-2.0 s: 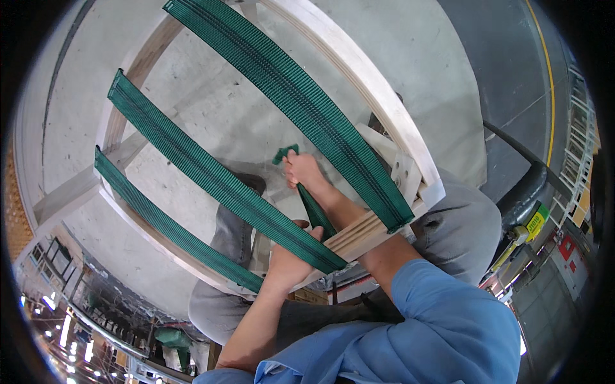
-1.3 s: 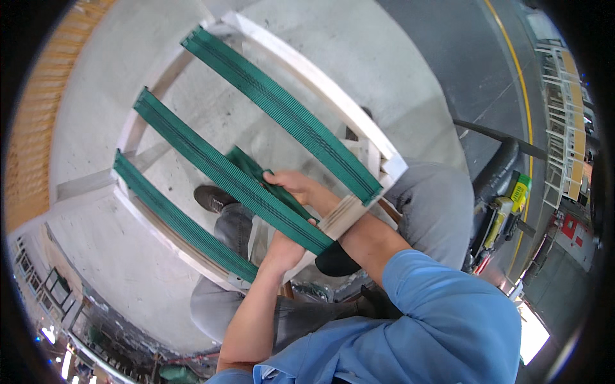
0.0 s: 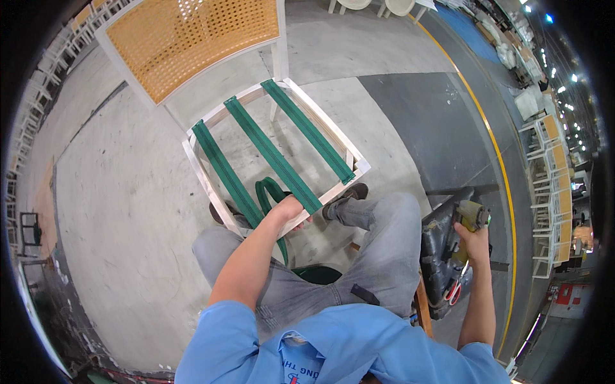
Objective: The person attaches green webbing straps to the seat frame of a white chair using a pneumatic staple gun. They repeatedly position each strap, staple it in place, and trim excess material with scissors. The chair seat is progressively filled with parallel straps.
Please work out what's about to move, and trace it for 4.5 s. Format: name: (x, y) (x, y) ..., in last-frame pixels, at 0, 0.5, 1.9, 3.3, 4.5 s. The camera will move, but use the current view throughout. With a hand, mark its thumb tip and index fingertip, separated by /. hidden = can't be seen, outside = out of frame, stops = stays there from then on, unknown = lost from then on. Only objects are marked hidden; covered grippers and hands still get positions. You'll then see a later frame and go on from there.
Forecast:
yellow pneumatic staple gun: (468, 226) (350, 211) (405, 218) (347, 209) (479, 216)
long green webbing strap: (274, 197) (274, 191) (286, 198) (297, 205) (302, 223)
left hand: (316, 201)/(316, 208) (319, 200)/(319, 208) (285, 190)/(286, 190) (296, 182)/(305, 186) (305, 206)/(306, 204)
right hand: (458, 228)/(464, 218) (332, 209)/(337, 207) (387, 207)/(386, 207) (327, 208)/(332, 207) (470, 201)/(466, 202)

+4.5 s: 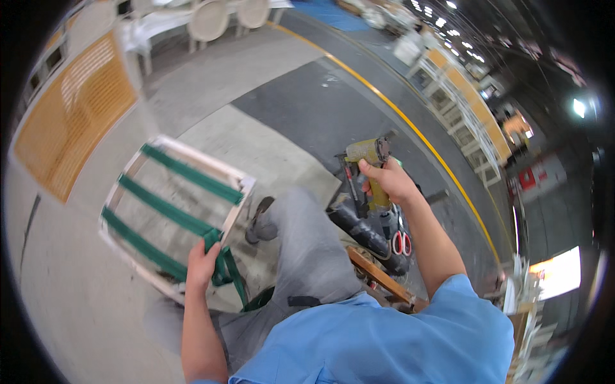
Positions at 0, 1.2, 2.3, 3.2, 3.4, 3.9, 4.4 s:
yellow pneumatic staple gun: (370, 171) (385, 209) stops
red-handled scissors: (401, 237) (400, 240) (248, 243) (412, 226) (406, 240) stops
long green webbing strap: (221, 259) (233, 264) (216, 274) (239, 260) (242, 234) (214, 225) (210, 265)
left hand: (216, 243)/(217, 241) (222, 253)/(222, 256) (198, 262)/(207, 261) (212, 251)/(220, 248) (213, 228)/(222, 222) (175, 232)/(200, 225) (160, 258)/(180, 248)
right hand: (355, 163)/(355, 166) (398, 252)/(406, 241) (261, 245)/(246, 236) (404, 225)/(415, 224) (406, 237)/(412, 229) (223, 272)/(209, 242) (223, 281)/(227, 297)

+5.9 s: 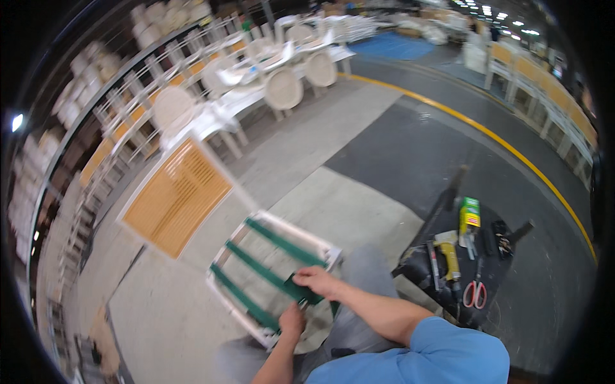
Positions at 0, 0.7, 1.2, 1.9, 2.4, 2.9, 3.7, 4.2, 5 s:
yellow pneumatic staple gun: (447, 259) (447, 259) (447, 259) (447, 259) (447, 259) (447, 259) (447, 259) (447, 259) (328, 222)
long green webbing strap: (307, 291) (292, 311) (275, 318) (279, 316) (269, 303) (269, 281) (269, 287) (282, 293) (275, 287)
left hand: (305, 311)/(300, 307) (272, 305)/(275, 305) (256, 306)/(261, 308) (273, 313)/(265, 309) (257, 294)/(253, 294) (237, 273)/(234, 270) (246, 267)/(231, 259) stops
right hand: (294, 277)/(293, 278) (285, 304)/(286, 306) (282, 308)/(274, 293) (277, 305)/(272, 301) (258, 285)/(255, 284) (237, 255)/(238, 254) (242, 237)/(241, 235) (468, 223)/(473, 223) (332, 220)/(338, 212)

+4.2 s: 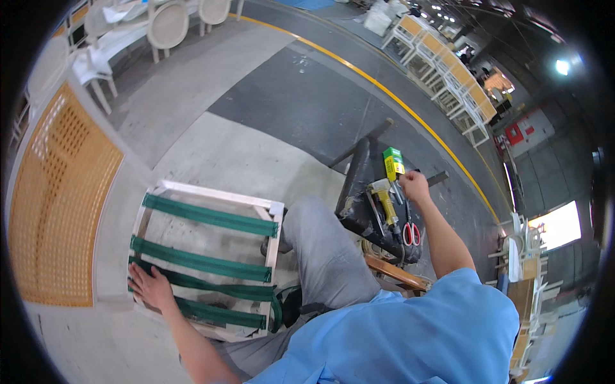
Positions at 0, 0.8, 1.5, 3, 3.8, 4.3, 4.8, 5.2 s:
yellow pneumatic staple gun: (384, 203) (287, 190) (133, 261) (136, 264) (272, 190) (384, 202) (376, 204) (376, 204)
long green webbing strap: (207, 286) (203, 284) (204, 287) (204, 282) (193, 281) (194, 291) (230, 299) (217, 298)
left hand: (151, 269)/(131, 262) (153, 268)/(131, 264) (154, 269)/(131, 263) (155, 272)/(150, 274) (137, 261)/(138, 260) (161, 279)/(170, 273) (239, 299)/(246, 292) (222, 295)/(225, 288)
right hand: (396, 178)/(398, 178) (280, 186)/(278, 174) (126, 263)/(134, 258) (128, 263)/(135, 259) (260, 170)/(266, 167) (375, 185)/(370, 190) (378, 178)/(380, 168) (353, 195)/(346, 188)

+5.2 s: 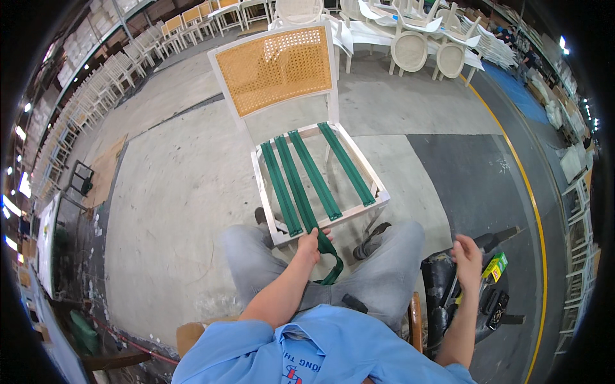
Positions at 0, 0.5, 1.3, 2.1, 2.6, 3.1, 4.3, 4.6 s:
long green webbing strap: (312, 226) (323, 239) (316, 221) (313, 218) (312, 239) (311, 257) (305, 218) (303, 216)
left hand: (316, 227)/(323, 227) (331, 248)/(337, 251) (326, 236)/(322, 209) (324, 238)/(321, 212) (310, 253)/(316, 256) (306, 240)/(312, 241) (317, 215)/(318, 216) (311, 218)/(316, 215)
right hand: (456, 245)/(456, 238) (322, 238)/(324, 246) (324, 245)/(322, 241) (321, 217)/(306, 223) (319, 222)/(306, 228) (334, 251)/(324, 260) (447, 252)/(449, 253) (460, 290)/(470, 294)

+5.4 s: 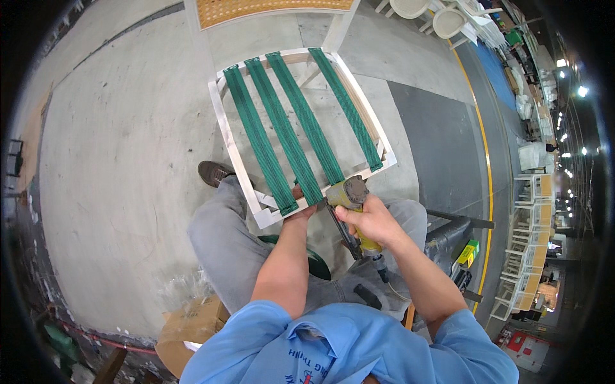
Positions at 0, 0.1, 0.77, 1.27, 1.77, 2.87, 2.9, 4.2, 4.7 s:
yellow pneumatic staple gun: (354, 213) (348, 212) (338, 218) (392, 223) (370, 220) (341, 221) (346, 220) (442, 268) (442, 268)
red-handled scissors: hidden hidden hidden hidden hidden hidden hidden (436, 303) (452, 308)
long green webbing strap: (306, 182) (304, 182) (311, 179) (311, 197) (300, 191) (288, 192) (288, 193) (297, 196) (293, 206)
left hand: (293, 177)/(303, 174) (295, 176)/(305, 174) (305, 173)/(306, 174) (317, 215)/(316, 216) (296, 173)/(303, 180) (292, 163)/(301, 168) (291, 161)/(300, 166) (300, 201)/(295, 190) (291, 183)/(295, 192)
right hand: (336, 210)/(339, 209) (331, 207)/(335, 207) (319, 214)/(327, 212) (377, 211)/(376, 213) (353, 210)/(354, 211) (322, 213)/(327, 213) (330, 211)/(335, 211) (430, 295)/(434, 301) (447, 307)/(450, 302)

